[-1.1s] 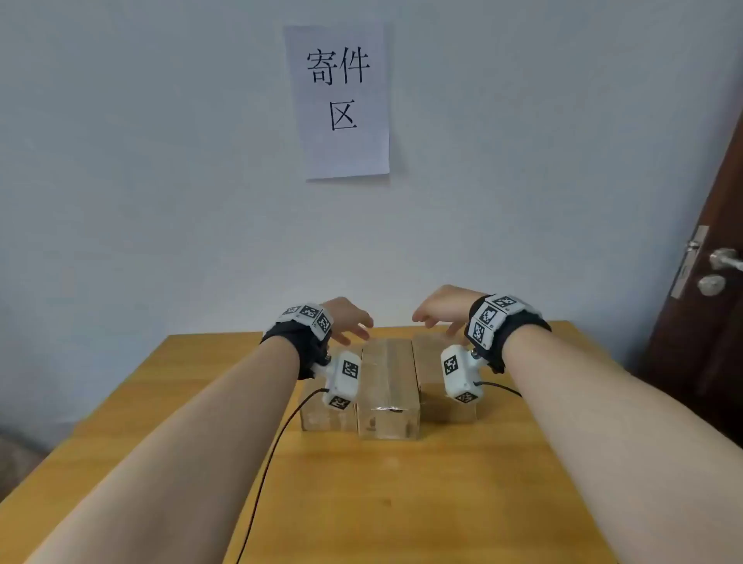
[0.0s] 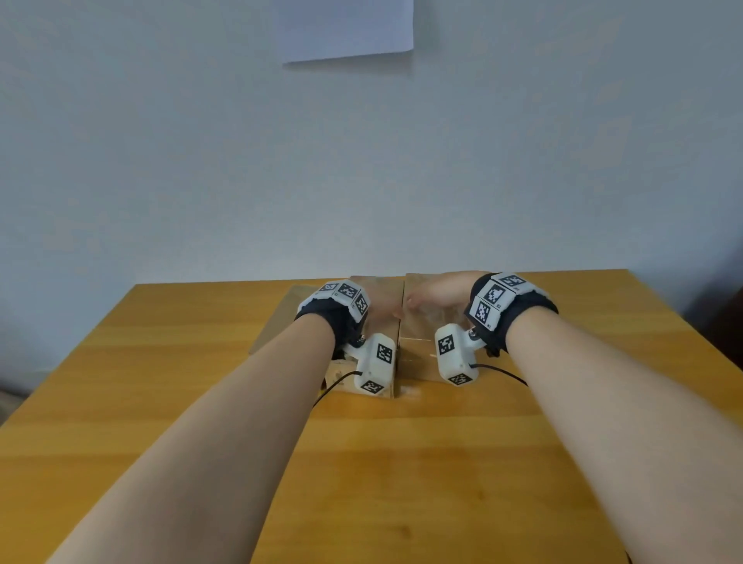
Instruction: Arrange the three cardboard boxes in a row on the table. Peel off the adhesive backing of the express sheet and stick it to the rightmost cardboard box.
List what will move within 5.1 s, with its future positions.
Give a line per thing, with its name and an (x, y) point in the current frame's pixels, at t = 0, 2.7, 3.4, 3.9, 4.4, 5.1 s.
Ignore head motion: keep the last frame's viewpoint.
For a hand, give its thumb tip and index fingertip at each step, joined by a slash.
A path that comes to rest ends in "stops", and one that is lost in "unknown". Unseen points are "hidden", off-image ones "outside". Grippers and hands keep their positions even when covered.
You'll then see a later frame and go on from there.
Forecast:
taller plain cardboard box: (432, 329) (380, 314) stops
long taped cardboard box with blue marks: (374, 334) (298, 317) stops
express label marked 220: hidden hidden hidden (720, 524) (520, 383) (500, 376)
bunch of spare express sheets: hidden outside outside outside (560, 418) (567, 434)
small curled paper slip: hidden hidden hidden hidden (535, 356) (510, 323)
left hand: (399, 313)/(393, 319) (645, 367)/(609, 367) (666, 382)/(646, 392) (638, 372)/(619, 377) (505, 355)/(504, 354) (486, 354)/(482, 344)
right hand: (409, 302)/(413, 308) (730, 417)/outside unknown

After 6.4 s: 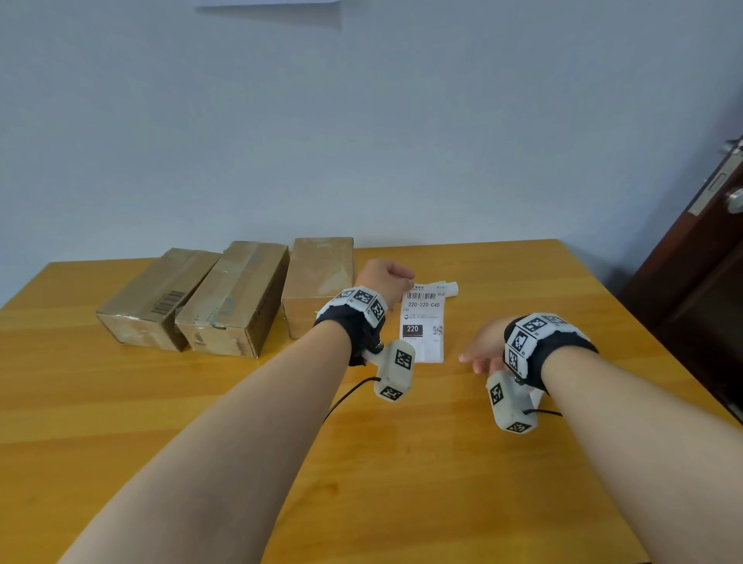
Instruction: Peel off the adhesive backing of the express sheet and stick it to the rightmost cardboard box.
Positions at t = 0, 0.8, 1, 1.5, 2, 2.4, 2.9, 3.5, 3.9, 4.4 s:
taller plain cardboard box: (318, 281) (326, 298) (325, 298) (334, 319) (338, 326) (335, 327) (328, 325) stops
express label marked 220: (423, 323) (353, 263) (332, 277) (340, 291) (337, 291) (336, 292) (336, 268) (305, 246) (306, 246) (313, 246)
left hand: (411, 281)/(415, 279) (311, 244)/(309, 232) (302, 266)/(306, 275) (308, 290)/(308, 304) (328, 298)/(311, 309) (324, 300)/(302, 296) (328, 265)/(323, 262) (314, 245)/(317, 247) stops
right hand: (463, 361)/(482, 376) (371, 259)/(367, 265) (351, 270)/(349, 274) (354, 284)/(359, 293) (351, 278)/(357, 290) (349, 278)/(358, 291) (341, 257)/(352, 268) (314, 253)/(316, 256) stops

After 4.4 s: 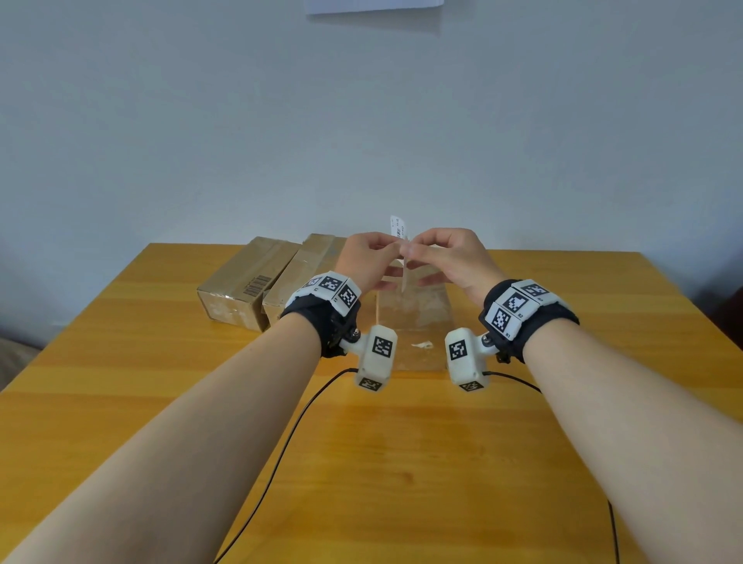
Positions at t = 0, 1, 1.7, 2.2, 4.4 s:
express label marked 220: (401, 242) (392, 239) (398, 246) (392, 245) (406, 263)
white label backing paper: hidden hidden (423, 247) (428, 250) (513, 290)
left hand: (401, 246)/(404, 247) (399, 236)/(404, 244) (382, 232)/(393, 245) (365, 231)/(375, 242) (376, 232)/(385, 239)
right hand: (401, 247)/(405, 252) (413, 242)/(414, 247) (440, 238)/(435, 242) (455, 237)/(448, 240) (536, 263)/(531, 273)

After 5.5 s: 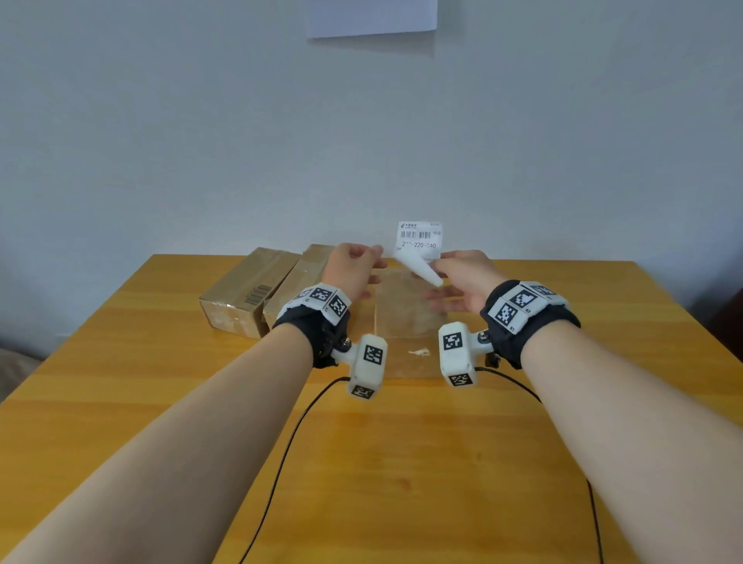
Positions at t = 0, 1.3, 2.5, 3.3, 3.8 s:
express label marked 220: (419, 250) (410, 280) (410, 289) stops
left hand: (378, 246)/(371, 252) (393, 292)/(393, 281) (405, 303)/(401, 293) (404, 304)/(399, 297) (407, 305)/(404, 302)
right hand: (430, 269)/(425, 262) (432, 291)/(423, 283) (426, 298)/(417, 288) stops

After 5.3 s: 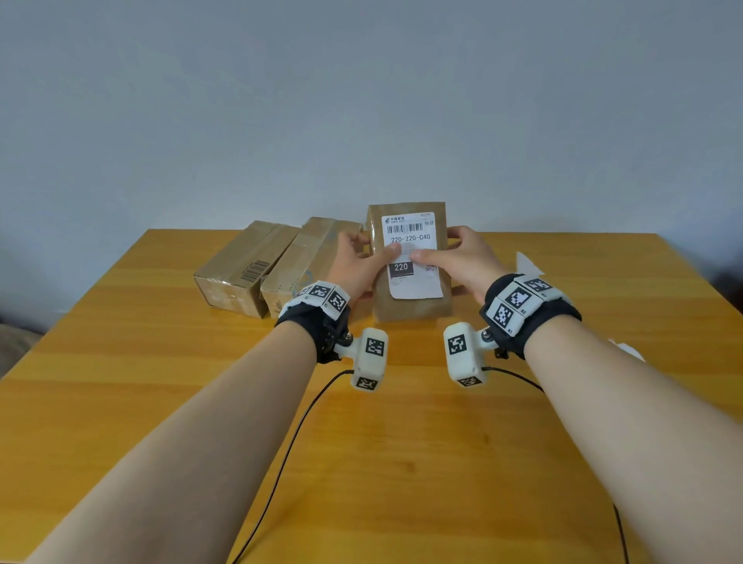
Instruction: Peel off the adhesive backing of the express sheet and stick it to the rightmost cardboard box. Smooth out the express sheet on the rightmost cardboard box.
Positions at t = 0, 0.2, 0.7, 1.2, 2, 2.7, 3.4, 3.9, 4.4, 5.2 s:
taller plain cardboard box: (409, 263) (408, 258) (405, 240) (408, 234) (410, 232) (405, 217) (419, 219) (419, 223) (411, 224) (426, 223)
express label marked 220: (411, 255) (412, 252) (405, 237) (407, 236) (410, 233) (413, 217) (430, 222) (433, 227) (428, 228) (437, 231)
left hand: (396, 246)/(369, 244) (393, 244)/(368, 246) (386, 227)/(366, 234) (390, 209)/(371, 199) (397, 215)/(376, 209) (401, 220)/(358, 195) (422, 228)/(386, 206) (425, 233)/(388, 204) (414, 230)/(376, 200) (426, 237)/(390, 203)
right hand: (411, 254)/(437, 236) (401, 252)/(437, 231) (396, 235)/(435, 217) (395, 237)/(429, 195) (395, 233)/(419, 197) (436, 185)/(449, 184) (440, 187)/(454, 201) (460, 187)/(460, 213) (462, 187)/(451, 210) (460, 181)/(469, 205)

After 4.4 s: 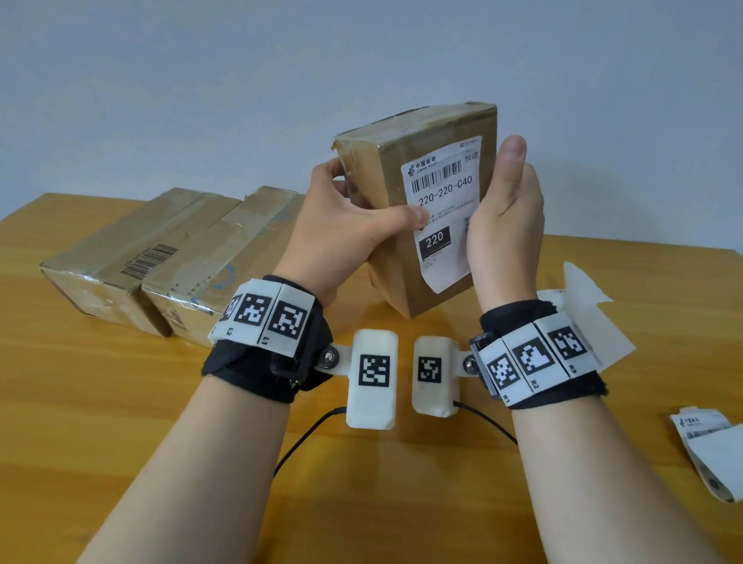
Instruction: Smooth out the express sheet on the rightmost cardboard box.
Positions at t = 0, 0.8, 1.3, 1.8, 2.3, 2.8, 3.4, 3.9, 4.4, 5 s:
taller plain cardboard box: (418, 202) (443, 202) (441, 198) (449, 196) (465, 192) (470, 188) (479, 180) (489, 183) (456, 186) (491, 189)
express label marked 220: (443, 213) (459, 217) (464, 219) (466, 220) (483, 228) (485, 233) (488, 228) (496, 236) (471, 230) (500, 242)
left hand: (422, 213)/(362, 161) (442, 225)/(384, 166) (445, 224)/(378, 153) (459, 228)/(388, 154) (464, 237)/(403, 152) (459, 243)/(398, 142) (481, 240)/(408, 141) (475, 254)/(417, 145) (461, 237)/(396, 136) (489, 257)/(430, 148)
right hand: (511, 142)/(482, 187) (513, 128)/(516, 177) (561, 131)/(512, 179) (547, 127)/(527, 146) (587, 131)/(557, 166) (615, 140)/(555, 174) (611, 127)/(568, 151) (652, 137)/(583, 149) (592, 92)/(552, 110) (655, 125)/(604, 142)

